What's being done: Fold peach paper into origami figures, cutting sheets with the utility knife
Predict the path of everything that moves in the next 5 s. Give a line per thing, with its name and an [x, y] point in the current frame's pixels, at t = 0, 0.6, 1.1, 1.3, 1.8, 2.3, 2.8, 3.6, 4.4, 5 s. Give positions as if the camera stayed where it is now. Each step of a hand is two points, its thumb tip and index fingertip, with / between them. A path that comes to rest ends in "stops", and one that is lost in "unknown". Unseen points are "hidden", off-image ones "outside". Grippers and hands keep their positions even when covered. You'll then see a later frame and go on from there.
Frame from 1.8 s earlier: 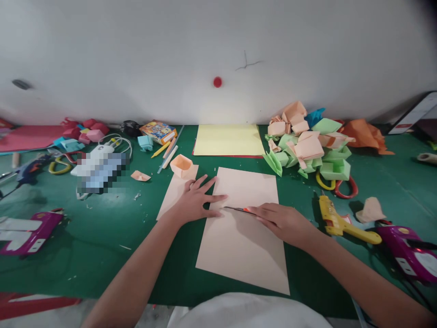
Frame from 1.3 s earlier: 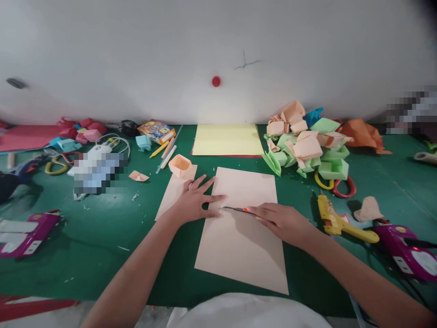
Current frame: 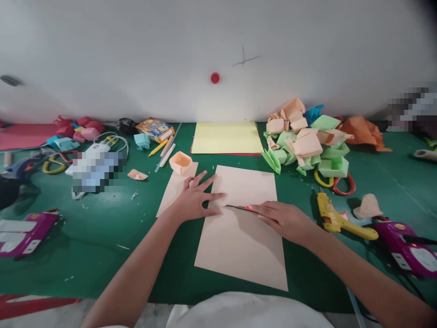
red utility knife: [250, 209] [251, 210] [253, 210] [254, 210] [256, 211] [258, 211] [261, 211] [264, 211] [265, 212] [268, 213]
left hand: [221, 212]/[225, 196] [231, 215]/[233, 189] stops
right hand: [262, 215]/[248, 208] [264, 217]/[249, 209] [266, 218]/[252, 210] [268, 218]/[253, 210] [270, 219]/[255, 210] [272, 219]/[257, 210] [274, 219]/[259, 210] [278, 220]/[262, 210] [279, 219]/[264, 211] [281, 220]/[266, 211]

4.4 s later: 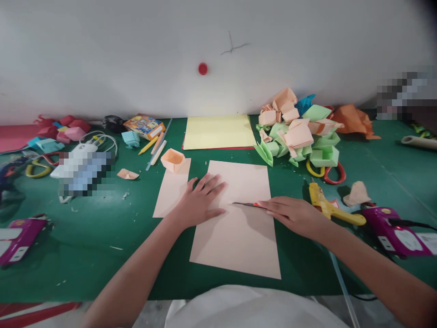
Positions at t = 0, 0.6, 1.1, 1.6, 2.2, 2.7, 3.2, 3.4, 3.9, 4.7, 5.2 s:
red utility knife: [257, 205] [260, 205] [262, 206] [264, 206] [265, 206] [268, 205] [271, 206] [273, 206] [277, 207] [279, 208] [282, 207]
right hand: [271, 212]/[256, 204] [273, 212]/[258, 204] [275, 212]/[261, 204] [276, 213]/[262, 204] [278, 213]/[263, 204] [282, 213]/[266, 204] [283, 213]/[268, 203] [283, 213]/[269, 204] [289, 215]/[273, 203] [292, 215]/[276, 204] [295, 215]/[278, 204]

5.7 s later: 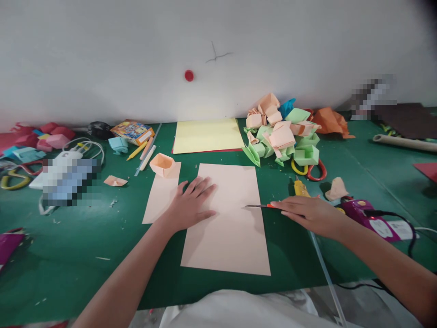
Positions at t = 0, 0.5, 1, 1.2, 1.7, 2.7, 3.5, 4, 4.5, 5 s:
red utility knife: [272, 206] [274, 206] [276, 207] [277, 206] [279, 207] [286, 206] [292, 209] [315, 214] [298, 200] [285, 197]
large peach paper sheet: [226, 220] [226, 220] [226, 220] [226, 220] [226, 220] [226, 220] [226, 220] [226, 220] [224, 240] [222, 242]
right hand: [284, 213]/[269, 204] [287, 212]/[271, 204] [290, 212]/[273, 204] [290, 213]/[274, 204] [292, 213]/[276, 205] [301, 212]/[283, 204] [305, 216]/[288, 206] [320, 222]/[313, 195] [298, 212]/[304, 185] [289, 207]/[279, 183]

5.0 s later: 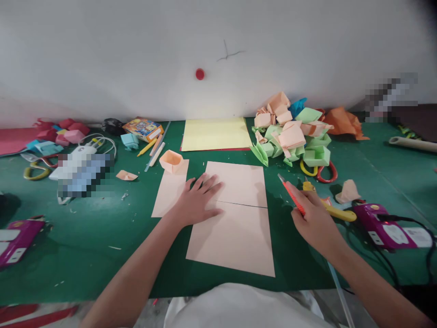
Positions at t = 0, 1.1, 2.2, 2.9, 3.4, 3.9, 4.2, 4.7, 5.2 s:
red utility knife: [294, 197] [282, 198] stops
large peach paper sheet: [231, 236] [235, 227] [230, 215] [230, 215] [231, 215] [215, 199] [212, 180] [213, 184] [219, 185]
smaller peach paper piece: [236, 184] [231, 173] [235, 167] stops
left hand: [221, 209]/[223, 183] [220, 207]/[219, 180] [205, 194]/[205, 186] [201, 193]/[200, 190] [204, 192]/[208, 187] [192, 181]/[191, 184] [187, 176]/[191, 170] [208, 191]/[216, 183] [213, 203]/[221, 184]
right hand: [297, 207]/[288, 182] [224, 198]/[226, 180] [225, 187]/[228, 171] [225, 188]/[228, 172] [225, 188]/[228, 172] [230, 185]/[234, 161] [218, 200]/[212, 184] [217, 198]/[215, 197] [225, 188]/[218, 183]

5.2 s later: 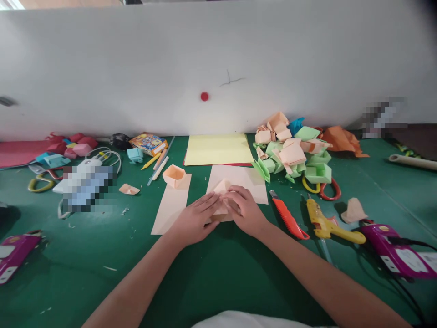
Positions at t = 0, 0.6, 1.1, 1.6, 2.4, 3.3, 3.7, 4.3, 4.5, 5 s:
large peach paper sheet: [223, 200] [220, 202] [219, 203] [219, 211] [238, 223] [246, 219] [244, 218] [228, 200] [226, 201] [224, 202]
smaller peach paper piece: [238, 182] [238, 182] [238, 182] [238, 182] [231, 188] [168, 204] [158, 200] stops
small peach origami box: [174, 176] [174, 176] [174, 176] [174, 176] [174, 176] [154, 180] stops
left hand: [216, 220]/[225, 200] [216, 220]/[226, 203] [208, 211]/[217, 199] [207, 207]/[215, 195] [213, 217]/[217, 208] [191, 234]/[188, 217] [169, 230]/[169, 216] [221, 227]/[230, 203] [218, 227]/[224, 203] [205, 218]/[214, 200]
right hand: [228, 204]/[222, 198] [227, 212]/[219, 195] [229, 213]/[220, 195] [235, 216]/[222, 201] [261, 241]/[240, 220] [267, 236]/[248, 220] [265, 240]/[246, 221] [234, 220]/[226, 206] [233, 217]/[224, 202] [235, 214]/[225, 208]

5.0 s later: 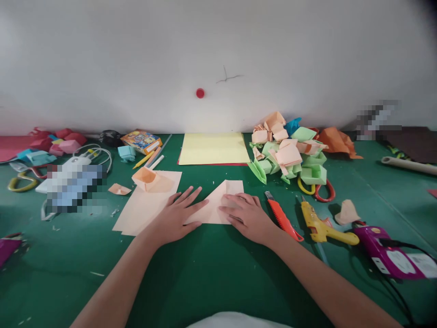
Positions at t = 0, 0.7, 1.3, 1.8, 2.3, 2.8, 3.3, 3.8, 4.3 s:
left hand: [199, 221]/[208, 202] [188, 212]/[196, 210] [188, 214]/[196, 211] [189, 211]/[195, 210] [184, 213]/[190, 213] [185, 213]/[189, 214] [184, 213]/[189, 214] [184, 213]/[188, 215] [183, 213]/[185, 217]

